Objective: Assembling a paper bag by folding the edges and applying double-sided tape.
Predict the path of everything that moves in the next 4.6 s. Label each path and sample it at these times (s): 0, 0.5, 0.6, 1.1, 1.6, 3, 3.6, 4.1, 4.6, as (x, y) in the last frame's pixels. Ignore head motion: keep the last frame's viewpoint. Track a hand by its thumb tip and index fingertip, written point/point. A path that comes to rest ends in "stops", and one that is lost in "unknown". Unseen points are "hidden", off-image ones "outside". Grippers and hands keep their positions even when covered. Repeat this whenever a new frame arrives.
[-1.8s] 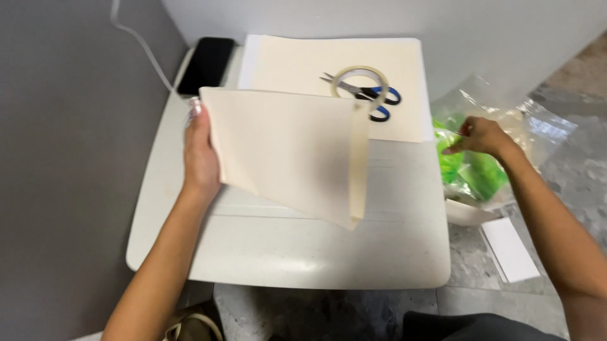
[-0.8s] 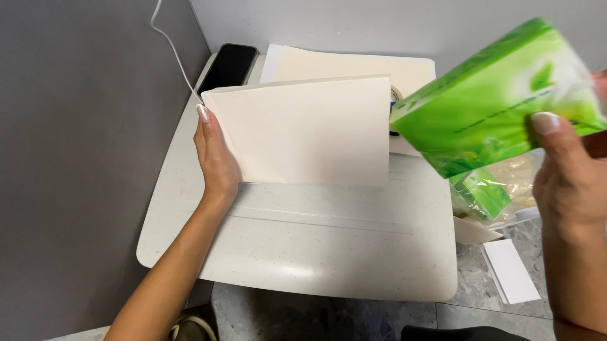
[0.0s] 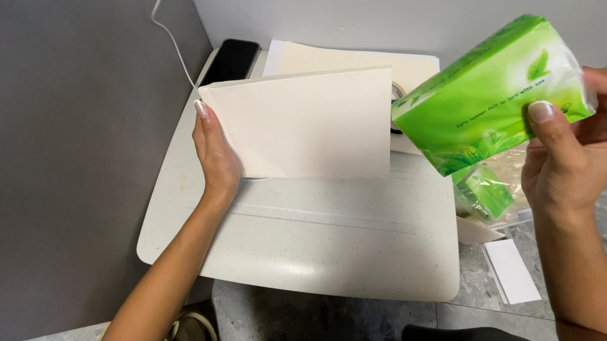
cream paper bag: (303, 126) (305, 129) (306, 129) (312, 136) (312, 137) (321, 121) (320, 117) (352, 155) (351, 153)
green tissue pack: (493, 97) (481, 99) (479, 102) (445, 146) (448, 148) (429, 113) hidden hidden hidden
left hand: (198, 104)/(231, 96) (199, 106)/(230, 86) (200, 106)/(234, 93) (206, 113)/(222, 83) (204, 112)/(232, 86) (233, 112)/(243, 99) (227, 115)/(232, 96) (286, 143)/(276, 113) (293, 141)/(276, 110)
right hand: (537, 106)/(575, 79) (528, 97)/(547, 81) (516, 105)/(549, 84) (460, 148)/(483, 111) (472, 155)/(487, 115) (454, 113)/(467, 78) (430, 145)/(420, 97) (447, 189)/(402, 162) (444, 193)/(411, 170)

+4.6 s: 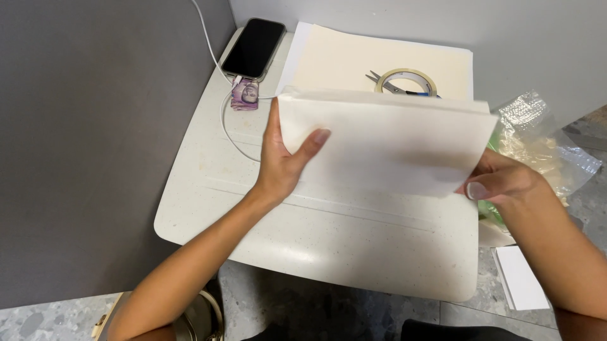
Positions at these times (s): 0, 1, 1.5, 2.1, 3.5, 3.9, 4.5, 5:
cream paper bag: (381, 144) (407, 161) (418, 156) (421, 212) (422, 134) (436, 153) (443, 136) (373, 198)
left hand: (324, 127)/(307, 94) (343, 143)/(320, 87) (347, 135)/(330, 105) (369, 144)/(381, 156) (377, 148)/(359, 138) (368, 135)/(371, 128) (380, 139)/(377, 126) (335, 221)/(343, 227)

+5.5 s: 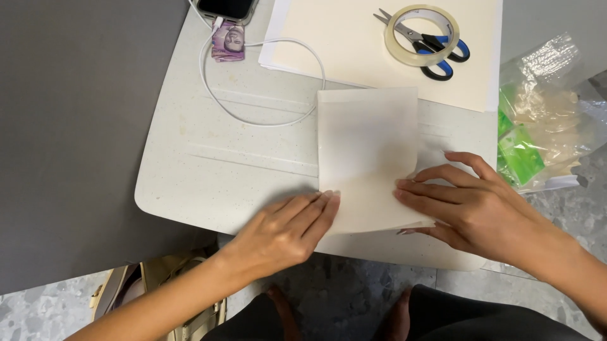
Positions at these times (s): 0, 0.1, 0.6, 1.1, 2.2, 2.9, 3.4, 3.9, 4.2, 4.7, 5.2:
cream paper bag: (368, 161) (368, 155) (371, 141) (377, 142) (376, 145) (436, 135) (454, 136) (428, 103) (420, 114) (420, 120) (417, 124)
left hand: (317, 203)/(335, 198) (324, 205)/(335, 192) (343, 173)/(322, 185) (347, 183)/(330, 186) (399, 213)/(389, 190) (445, 167)/(431, 101) (450, 92)/(443, 77) (405, 86)/(395, 59) (398, 95)/(396, 55) (400, 132)/(391, 95) (389, 128)/(392, 91)
right hand: (420, 225)/(399, 192) (417, 225)/(401, 191) (422, 162)/(444, 186) (421, 170)/(425, 176) (436, 157)/(430, 135) (466, 104)/(443, 112) (435, 67)/(420, 56) (447, 107)/(456, 70) (438, 115)/(445, 74) (437, 130)/(438, 84) (433, 134)/(438, 97)

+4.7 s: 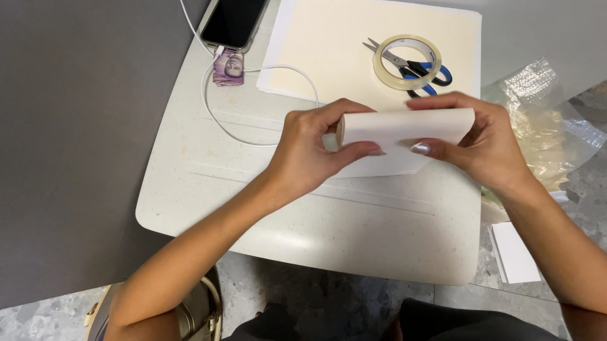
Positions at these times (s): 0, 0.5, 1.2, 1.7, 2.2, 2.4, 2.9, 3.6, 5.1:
cream paper bag: (398, 139) (395, 142) (385, 170) (370, 159) (375, 167) stops
roll of clear tape: (407, 62) (407, 62) (407, 62) (404, 63) (440, 64) (421, 82) (431, 94) (429, 107) (404, 139)
left hand: (381, 150)/(372, 117) (370, 146)/(372, 113) (366, 160)/(357, 131) (343, 134)/(328, 99) (353, 95)/(358, 59) (379, 98)/(382, 47) (392, 122)/(390, 91) (383, 104)/(384, 93) (415, 90)/(391, 106)
right hand: (417, 147)/(416, 106) (414, 151)/(417, 117) (419, 145)/(409, 110) (415, 93)/(414, 80) (451, 116)/(457, 107) (436, 134)/(441, 126) (427, 147)/(428, 139) (429, 156)/(423, 150) (395, 141)/(390, 151)

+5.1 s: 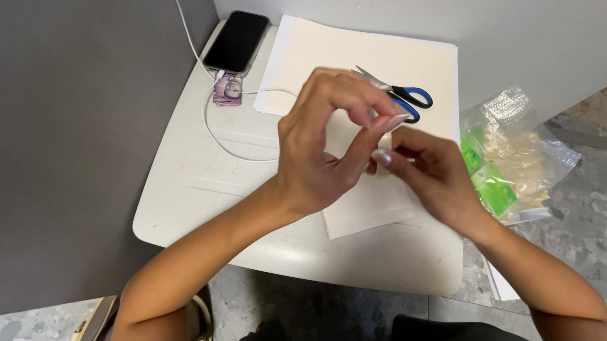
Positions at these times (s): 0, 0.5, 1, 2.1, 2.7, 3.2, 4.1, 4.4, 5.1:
roll of clear tape: (377, 152) (373, 151) (372, 155) (415, 159) (403, 158) (398, 163) (396, 153) (401, 155) (395, 160)
blue and black scissors: (396, 94) (396, 94) (400, 98) (509, 142) (493, 137) (493, 142) (443, 164) (452, 138) (516, 141)
small strip of clear tape: hidden hidden hidden hidden hidden hidden (426, 57) (433, 66) (433, 28)
left hand: (387, 112)/(367, 124) (390, 110)/(399, 71) (377, 98)/(395, 72) (417, 137)/(450, 71) (424, 131)/(450, 77) (425, 119)/(447, 70) (418, 107)/(407, 23) (421, 110)/(422, 39) (421, 91)/(408, 21)
right hand: (378, 157)/(374, 166) (395, 148)/(373, 156) (412, 111)/(418, 95) (515, 182)/(544, 140) (510, 168)/(538, 143) (522, 175)/(532, 141) (395, 192)/(430, 171) (395, 181)/(430, 170) (487, 184)/(515, 133)

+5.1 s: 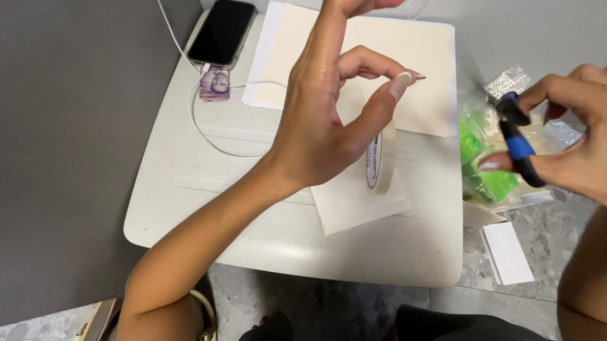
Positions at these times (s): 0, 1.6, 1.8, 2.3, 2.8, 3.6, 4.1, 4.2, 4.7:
roll of clear tape: (380, 154) (389, 161) (395, 169) (400, 161) (413, 163) (399, 163) (418, 182) (416, 180) (414, 208)
blue and black scissors: (512, 128) hidden (434, 98) (427, 105) stops
small strip of clear tape: (415, 9) hidden hidden hidden hidden hidden hidden (454, 23) (477, 28)
small strip of clear tape: hidden (440, 103) (445, 110) (446, 114) (469, 136) (447, 157) hidden hidden hidden
left hand: (406, 79)/(389, 3) (410, 126)/(400, 32) (411, 128)/(402, 28) (414, 134)/(406, 39) (404, 135)/(393, 48) (398, 152)/(359, 52) (412, 153)/(418, 49) (417, 151)/(433, 38) (423, 173)/(451, 43)

